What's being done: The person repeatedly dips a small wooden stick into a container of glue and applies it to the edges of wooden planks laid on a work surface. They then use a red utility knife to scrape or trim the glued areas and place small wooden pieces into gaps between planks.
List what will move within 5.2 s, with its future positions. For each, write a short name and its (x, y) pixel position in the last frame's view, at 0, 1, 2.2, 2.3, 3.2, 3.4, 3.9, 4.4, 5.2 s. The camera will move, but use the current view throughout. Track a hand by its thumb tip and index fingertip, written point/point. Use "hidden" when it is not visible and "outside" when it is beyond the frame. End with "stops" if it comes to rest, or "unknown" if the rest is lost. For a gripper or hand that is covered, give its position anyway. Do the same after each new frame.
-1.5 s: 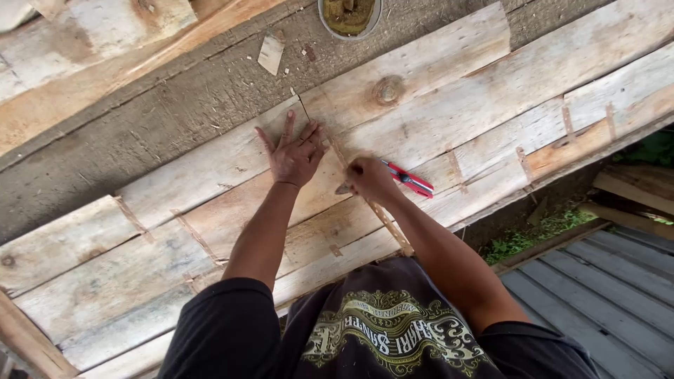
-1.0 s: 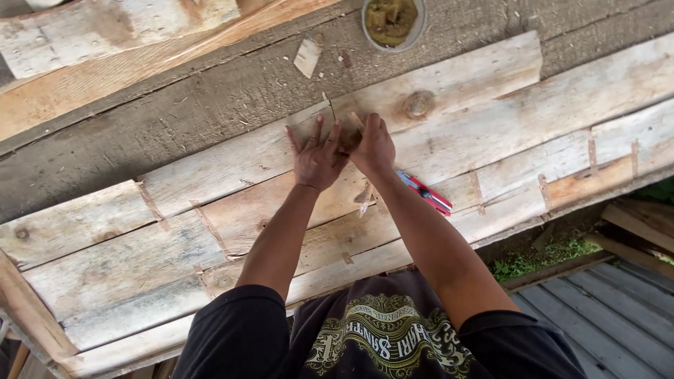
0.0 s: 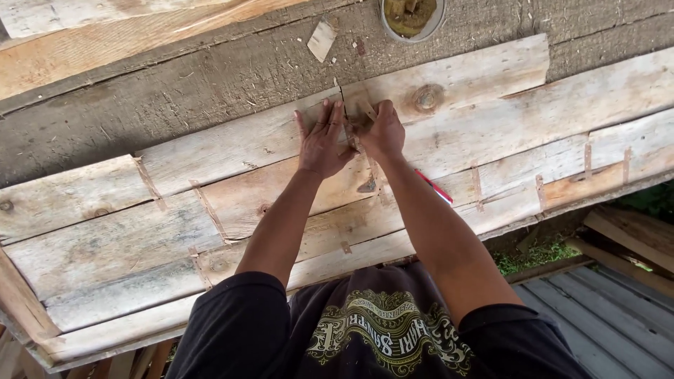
perforated brown tape strip: (368, 114) (394, 187) (509, 219) (525, 214) (644, 131) (628, 120) (639, 119) outside outside
left hand: (356, 151)/(340, 100) (391, 166)/(378, 139) (507, 195)/(504, 191) (523, 201)/(518, 185) (592, 171)/(600, 137) (594, 168)/(602, 133) (587, 162)/(591, 132) (600, 165)/(590, 132) (606, 168)/(593, 132)
right hand: (352, 127)/(375, 115) (403, 180)/(408, 170) (512, 217)/(501, 218) (532, 216)/(520, 219) (653, 137)/(648, 130) (636, 126)/(635, 127) (637, 125)/(629, 123) outside outside

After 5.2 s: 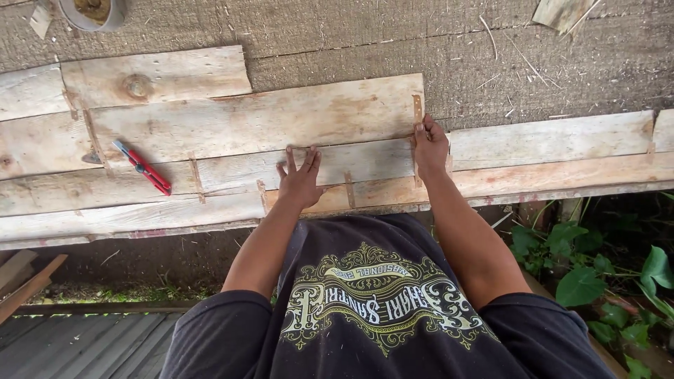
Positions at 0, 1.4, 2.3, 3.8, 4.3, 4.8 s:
perforated brown tape strip: (418, 126) (386, 158) (331, 158) (147, 58) (204, 108) (306, 189)
left hand: (323, 191)/(318, 154) (322, 192)/(317, 154) (303, 184)/(305, 155) (133, 50)/(113, 11) (141, 52)/outside (288, 162)/(295, 139)
right hand: (421, 125)/(416, 128) (378, 153)/(384, 149) (332, 158)/(340, 161) (122, 18)/(139, 13) (193, 92)/(199, 97) (307, 176)/(307, 181)

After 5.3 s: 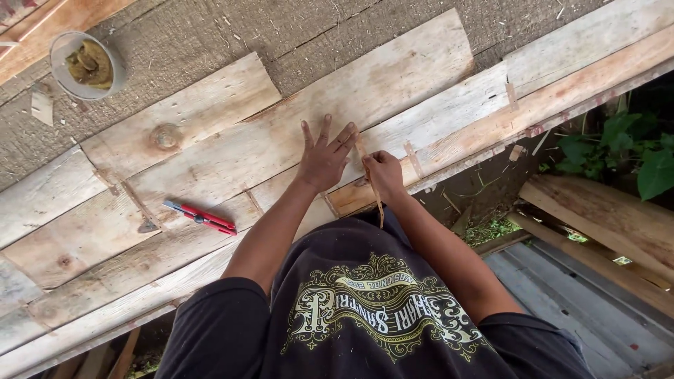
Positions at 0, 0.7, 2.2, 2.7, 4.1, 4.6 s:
perforated brown tape strip: (370, 177) (374, 185) (369, 179) (370, 181) (388, 149) (372, 137)
left hand: (347, 160)/(358, 133) (361, 172)/(359, 137) (359, 152)/(358, 132) (360, 142)/(358, 128) (359, 147)/(357, 121) (359, 146)/(342, 114)
right hand: (365, 158)/(364, 163) (366, 156)/(365, 162) (367, 158)/(367, 162) (365, 158)/(367, 161) (371, 141)/(384, 135) (353, 138)/(376, 129)

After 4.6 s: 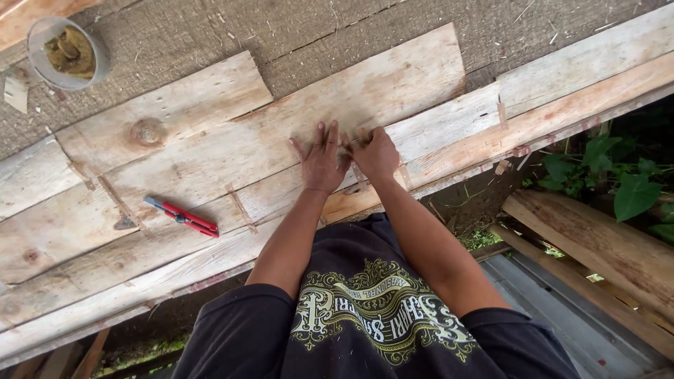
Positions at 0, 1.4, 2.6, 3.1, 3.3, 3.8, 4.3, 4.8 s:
perforated brown tape strip: (363, 147) (407, 150) (402, 147) (450, 127) (468, 109) (464, 101) (461, 100) (456, 97)
left hand: (349, 155)/(335, 122) (356, 169)/(358, 136) (376, 169)/(378, 136) (405, 163)/(387, 130) (423, 158)/(393, 128) (426, 149)/(391, 122) stops
right hand: (344, 147)/(367, 140) (406, 128)/(407, 128) (397, 128)/(397, 125) (451, 99)/(455, 87) (465, 80)/(466, 69) (457, 74)/(462, 70) (459, 72)/(462, 70) (453, 72)/(457, 73)

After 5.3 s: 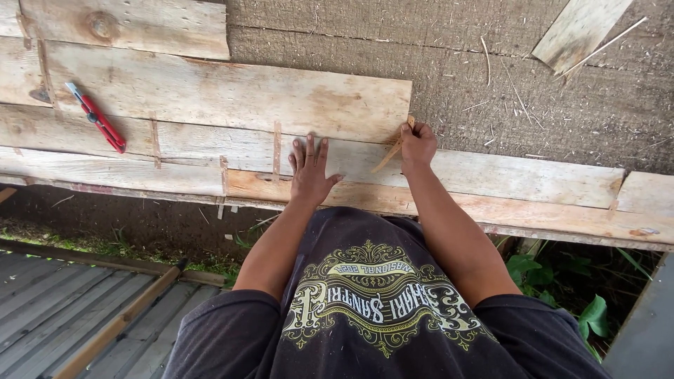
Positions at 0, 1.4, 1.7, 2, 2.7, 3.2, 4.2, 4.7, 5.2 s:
perforated brown tape strip: (394, 148) (387, 162) (396, 143) (397, 156) (375, 175) (277, 149) outside outside (240, 80)
right hand: (404, 124)/(407, 128) (380, 140)/(394, 141) (381, 140)/(395, 139) (394, 137)/(400, 136) (369, 146)/(371, 145) (259, 125)/(265, 126) outside outside (237, 98)/(239, 105)

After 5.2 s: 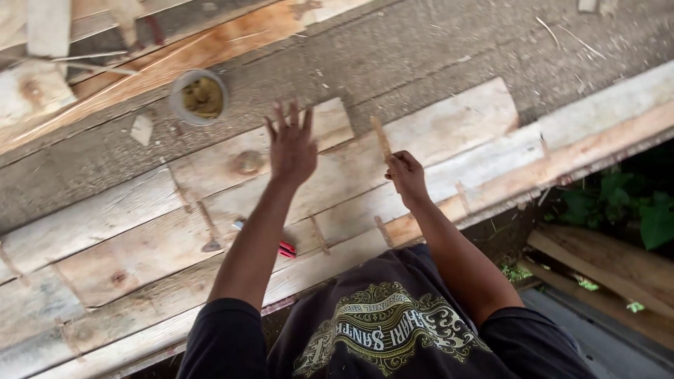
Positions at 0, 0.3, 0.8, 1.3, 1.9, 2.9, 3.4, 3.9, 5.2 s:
perforated brown tape strip: (382, 142) (471, 164) (496, 150) (482, 156) (482, 158) (481, 159) (531, 148) (510, 160) (235, 119)
left hand: (315, 144)/(310, 109) (421, 171)/(433, 147) (464, 167)/(468, 145) (460, 168)/(463, 143) (461, 164)/(472, 144) (466, 167)/(471, 146) (470, 169)/(472, 151) (473, 172)/(475, 149) (242, 146)/(202, 125)
right hand: (388, 157)/(386, 163) (474, 168)/(469, 173) (502, 163)/(500, 161) (488, 167)/(489, 174) (486, 165)/(489, 174) (489, 165)/(485, 168) (538, 153)/(532, 160) (515, 165)/(511, 171) (244, 123)/(249, 116)

